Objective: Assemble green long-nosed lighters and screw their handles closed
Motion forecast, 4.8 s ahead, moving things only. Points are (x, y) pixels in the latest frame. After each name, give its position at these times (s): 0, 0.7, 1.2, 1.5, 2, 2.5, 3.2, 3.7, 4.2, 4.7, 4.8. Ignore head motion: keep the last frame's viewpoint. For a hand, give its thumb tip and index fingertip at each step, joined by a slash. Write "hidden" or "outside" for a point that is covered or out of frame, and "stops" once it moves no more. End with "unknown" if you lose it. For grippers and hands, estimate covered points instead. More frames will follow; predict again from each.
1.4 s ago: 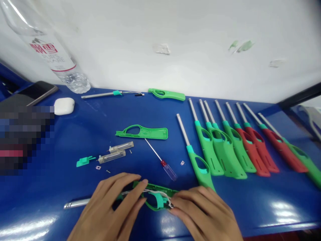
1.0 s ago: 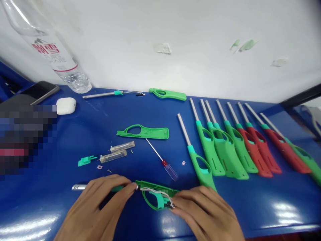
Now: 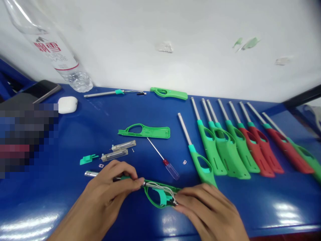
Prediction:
green lighter body with metal nozzle: (161, 195) (163, 195) (163, 195) (163, 195) (164, 194) (164, 194) (168, 194) (166, 194) (165, 196) stops
left hand: (130, 178)/(145, 186) (130, 178)/(153, 184) (136, 179)/(146, 186) (139, 192)/(153, 187) (142, 190)/(159, 189) (142, 190)/(158, 186) (154, 188)/(163, 184) (144, 186)/(159, 186) (154, 204)/(160, 195) (155, 210)/(158, 199) (153, 211)/(157, 200)
right hand: (180, 203)/(174, 200) (182, 202)/(175, 200) (181, 202)/(175, 199) (182, 202)/(175, 199) (183, 202)/(177, 201) (182, 200)/(177, 198) (187, 199)/(180, 198) (184, 201)/(178, 200) (181, 201)/(174, 201) (185, 209)/(174, 198) (186, 211)/(174, 197)

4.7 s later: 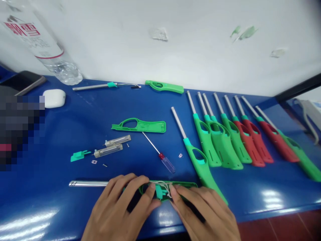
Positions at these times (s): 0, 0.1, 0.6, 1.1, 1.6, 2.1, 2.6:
clear fuel tank: (118, 141) (118, 141) (118, 141) (118, 141) (118, 141) (118, 141) (111, 143)
left hand: (151, 203)/(154, 193) (149, 204)/(153, 194) (145, 207)/(151, 192) (143, 207)/(150, 194) (145, 206)/(152, 192) (150, 201)/(154, 183) (79, 163)/(94, 159)
right hand: (181, 201)/(170, 191) (181, 202)/(170, 190) (182, 200)/(169, 193) (179, 202)/(167, 198) (186, 195)/(175, 188) (168, 154)/(156, 150) (129, 144)/(117, 142)

